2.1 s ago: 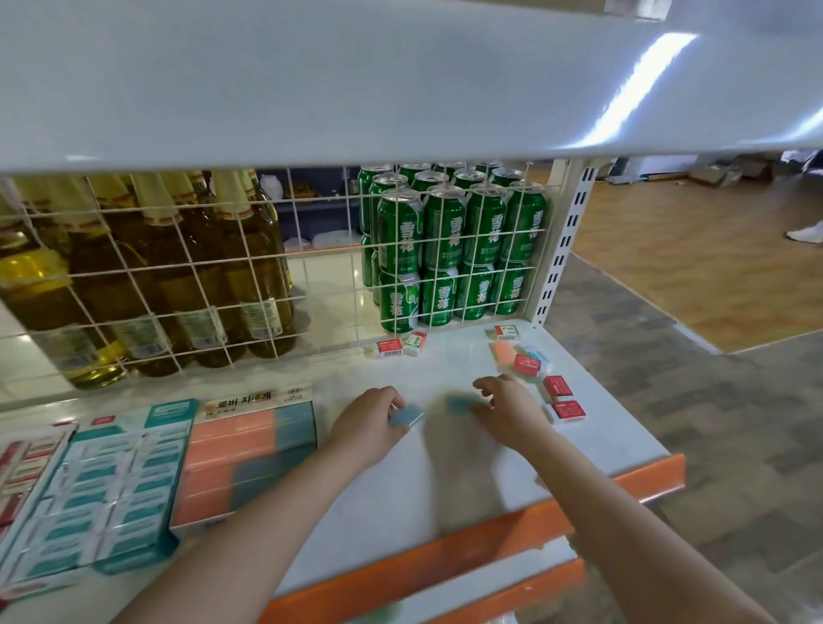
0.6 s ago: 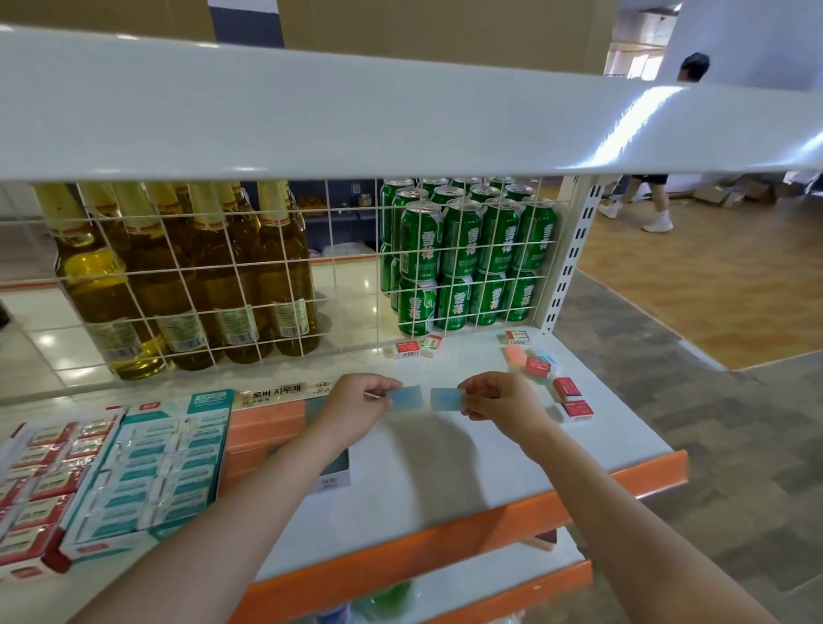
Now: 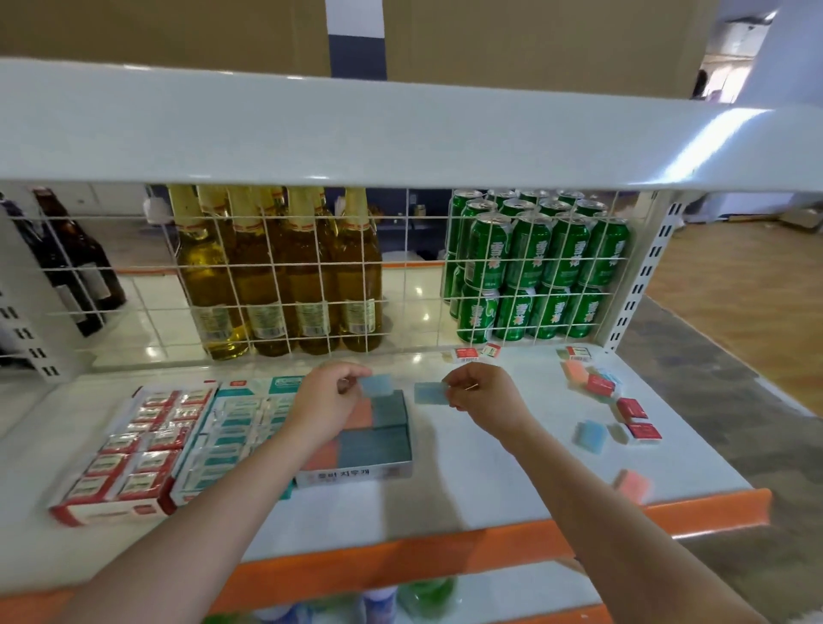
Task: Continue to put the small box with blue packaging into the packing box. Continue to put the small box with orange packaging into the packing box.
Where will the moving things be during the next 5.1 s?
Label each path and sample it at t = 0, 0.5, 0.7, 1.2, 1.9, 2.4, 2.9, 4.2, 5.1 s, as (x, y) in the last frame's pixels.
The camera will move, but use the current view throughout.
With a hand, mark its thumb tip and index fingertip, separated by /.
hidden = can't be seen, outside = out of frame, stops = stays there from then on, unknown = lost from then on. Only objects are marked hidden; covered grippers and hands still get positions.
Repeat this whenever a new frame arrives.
blue eraser: (375, 385) (354, 437) (359, 439) (357, 436) hidden hidden hidden hidden hidden
blue eraser: (431, 392) (389, 428) (390, 433) (391, 431) hidden hidden hidden hidden hidden
blue eraser: (592, 436) (592, 436) (592, 436) (592, 436) (592, 436) (592, 436) (598, 410) (644, 398) (649, 413)
left hand: (356, 383)/(371, 366) (339, 427)/(350, 411) (346, 427)/(352, 413) (359, 433)/(359, 400) (411, 397)/(415, 380) (479, 403)/(485, 389) (502, 402)/(504, 393) (584, 381)/(562, 384) (600, 403)/(590, 384)
right hand: (451, 391)/(443, 385) (409, 416)/(400, 413) (404, 421)/(399, 404) (393, 427)/(389, 400) (513, 413)/(505, 396) (589, 436)/(606, 427) (605, 423)/(607, 395) (649, 401)/(648, 383) (661, 423)/(652, 399)

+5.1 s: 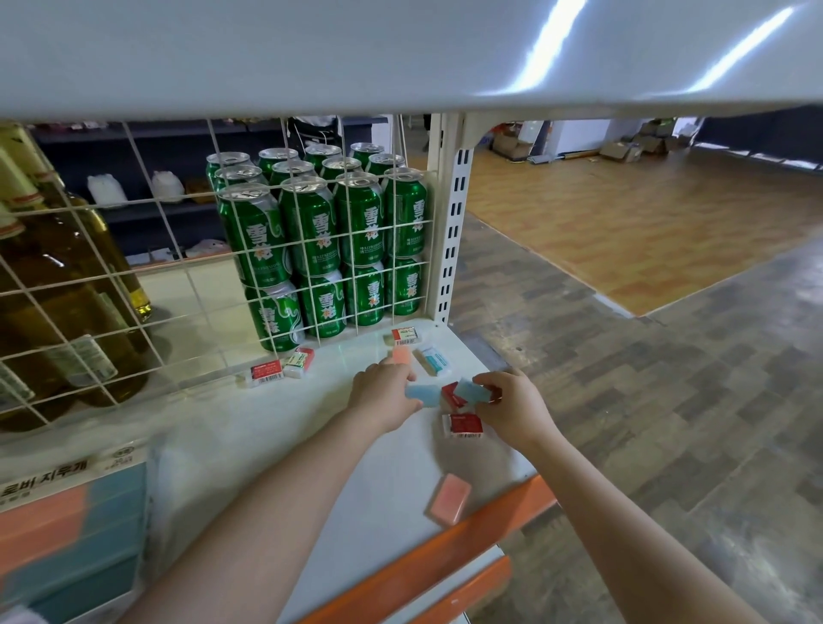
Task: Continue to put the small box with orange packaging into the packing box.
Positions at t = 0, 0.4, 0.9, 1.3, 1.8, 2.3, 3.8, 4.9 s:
blue eraser: (472, 392) (466, 394) (397, 401) (329, 420) (193, 485) (112, 564) hidden hidden
blue eraser: (423, 394) (409, 393) (344, 408) (278, 430) (93, 513) outside hidden hidden
left hand: (422, 394)/(414, 372) (408, 394)/(399, 388) (318, 410)/(338, 388) (251, 431)/(273, 407) (73, 506)/(101, 474) outside (110, 559)/(133, 505) (311, 518)/(321, 494)
right hand: (481, 403)/(474, 376) (481, 407)/(471, 384) (426, 413)/(406, 390) (354, 426)/(334, 401) (225, 481)/(191, 470) (132, 541)/(113, 539) (249, 499)/(235, 487) (415, 475)/(422, 459)

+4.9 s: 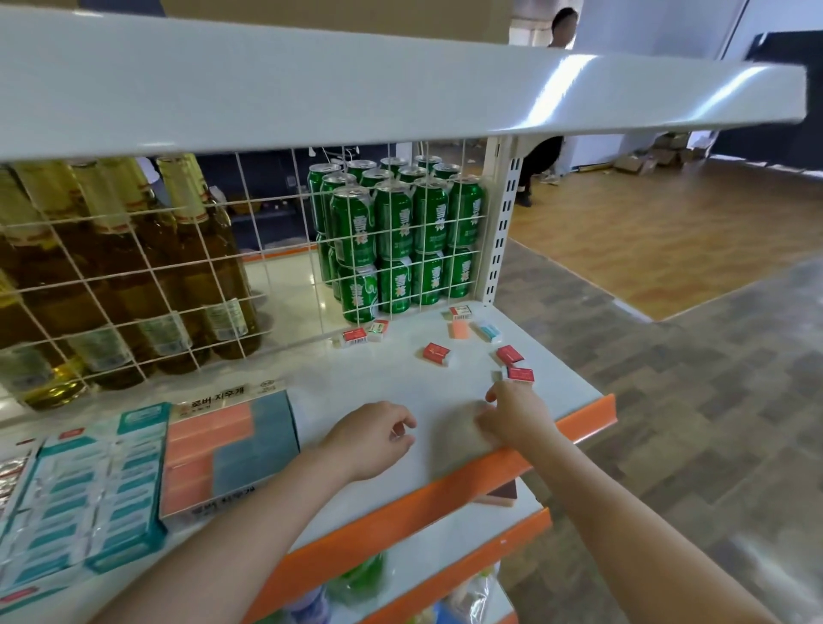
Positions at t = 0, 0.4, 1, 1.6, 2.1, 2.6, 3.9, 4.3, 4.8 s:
orange eraser: hidden hidden (509, 348) (508, 340) (498, 340) (501, 348) (339, 385) (247, 432) (237, 450)
orange eraser: (459, 329) (459, 329) (459, 329) (458, 339) (451, 358) (463, 358) (304, 400) (199, 456) (195, 472)
left hand: (414, 429)/(415, 418) (415, 394)/(419, 385) (467, 351)/(461, 320) (468, 347)/(459, 345) (450, 358)/(435, 346) (452, 358)/(451, 353) (286, 401)/(293, 386) (175, 452)/(183, 436) (175, 465)/(182, 455)
right hand: (487, 406)/(489, 398) (486, 376)/(482, 366) (525, 344)/(516, 337) (528, 342)/(514, 332) (515, 344)/(502, 335) (520, 349)/(506, 341) (369, 383)/(356, 375) (281, 419)/(265, 412) (267, 436)/(252, 430)

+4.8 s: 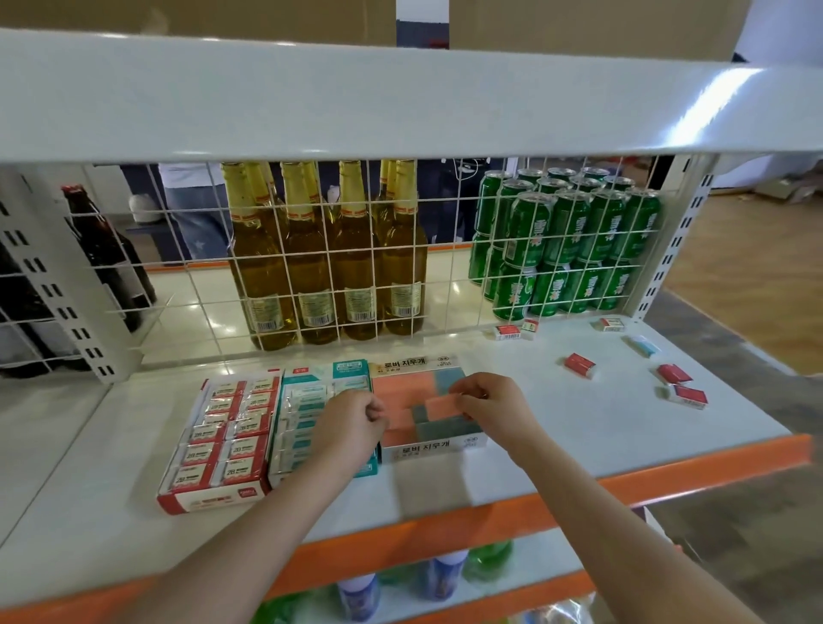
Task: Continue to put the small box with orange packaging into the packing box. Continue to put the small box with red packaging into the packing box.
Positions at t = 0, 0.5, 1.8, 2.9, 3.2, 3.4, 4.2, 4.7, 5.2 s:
orange eraser: (444, 407) (413, 427) hidden hidden hidden hidden hidden hidden hidden
red-sleeved eraser: (507, 331) (507, 331) (507, 331) (507, 331) (507, 331) (507, 331) (507, 331) (514, 341) (520, 365)
left hand: (386, 409)/(389, 403) (376, 402)/(385, 393) (399, 444)/(399, 433) (409, 417)/(413, 413) (482, 397)/(486, 389) (513, 389)/(514, 381) (522, 348)/(506, 318) (523, 352)/(508, 340) (520, 369)/(514, 355)
right hand: (461, 400)/(449, 393) (427, 416)/(424, 408) (411, 443)/(404, 420) (465, 423)/(459, 410) (544, 403)/(537, 392) (586, 390)/(581, 374) (598, 356)/(595, 347) (604, 347)/(590, 343) (598, 355)/(593, 353)

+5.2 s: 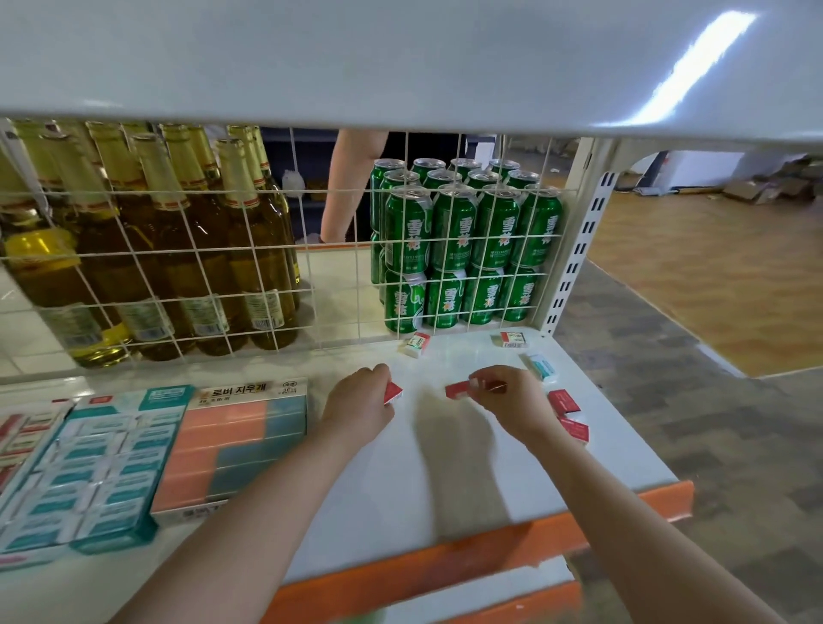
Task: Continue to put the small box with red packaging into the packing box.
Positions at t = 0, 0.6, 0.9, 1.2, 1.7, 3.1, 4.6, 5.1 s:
red-sleeved eraser: (460, 389) (448, 395) (436, 403) (451, 430) (432, 417) (231, 400) (1, 453) hidden
red-sleeved eraser: (391, 391) (390, 399) (383, 413) (377, 419) (363, 416) (171, 413) outside hidden
left hand: (387, 396)/(385, 379) (386, 411)/(389, 393) (370, 416)/(378, 401) (366, 416)/(374, 394) (349, 414)/(352, 400) (133, 405)/(152, 380) outside outside/(17, 417)
right hand: (472, 383)/(470, 379) (469, 384)/(462, 389) (457, 394)/(452, 398) (472, 419)/(465, 415) (432, 418)/(434, 413) (251, 406)/(249, 388) outside/(12, 443) (62, 433)/(70, 408)

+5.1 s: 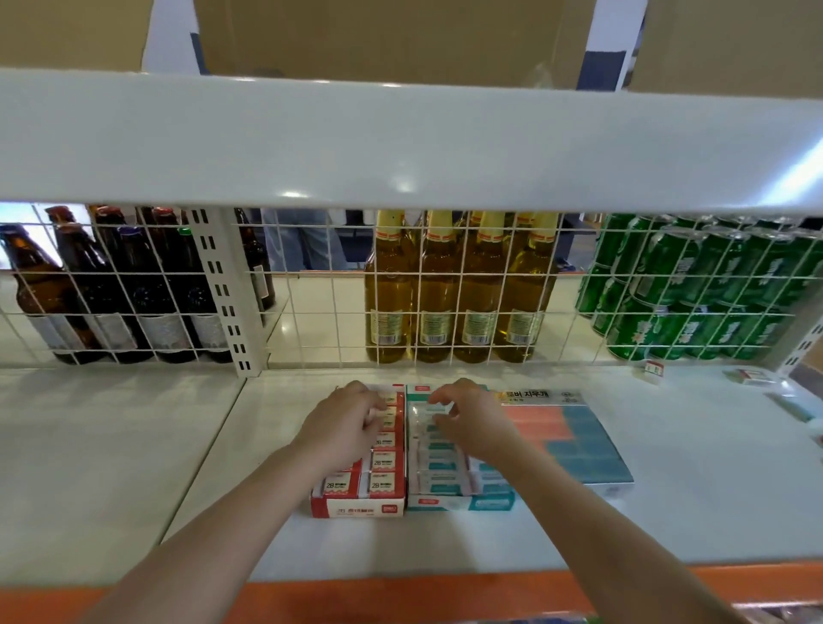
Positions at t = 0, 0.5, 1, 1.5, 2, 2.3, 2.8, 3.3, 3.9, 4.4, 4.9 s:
red-sleeved eraser: (653, 371) (653, 371) (653, 371) (653, 371) (657, 369) (657, 368) (683, 394) (662, 402) (675, 399) (664, 411) (651, 403)
red-sleeved eraser: (755, 376) (755, 376) (755, 376) (755, 376) (732, 379) (728, 382) (726, 385) (725, 390) (729, 397) (716, 411) (714, 395)
left hand: (388, 409)/(392, 392) (550, 404)/(556, 388) (672, 411)/(657, 376) (678, 394)/(652, 365) (674, 391)/(654, 375) (675, 388)/(654, 360) (700, 397)/(674, 403) (672, 406)/(651, 398) (661, 404)/(672, 391) (651, 401)/(657, 394) (640, 405)/(636, 392)
right hand: (431, 409)/(423, 391) (634, 419)/(615, 404) (748, 423)/(732, 397) (757, 400)/(751, 375) (744, 386)/(730, 382) (743, 391)/(724, 378) (740, 398)/(731, 391) (749, 396)/(737, 398) (749, 393)/(734, 389) (731, 413)/(697, 394) (732, 393)/(718, 381)

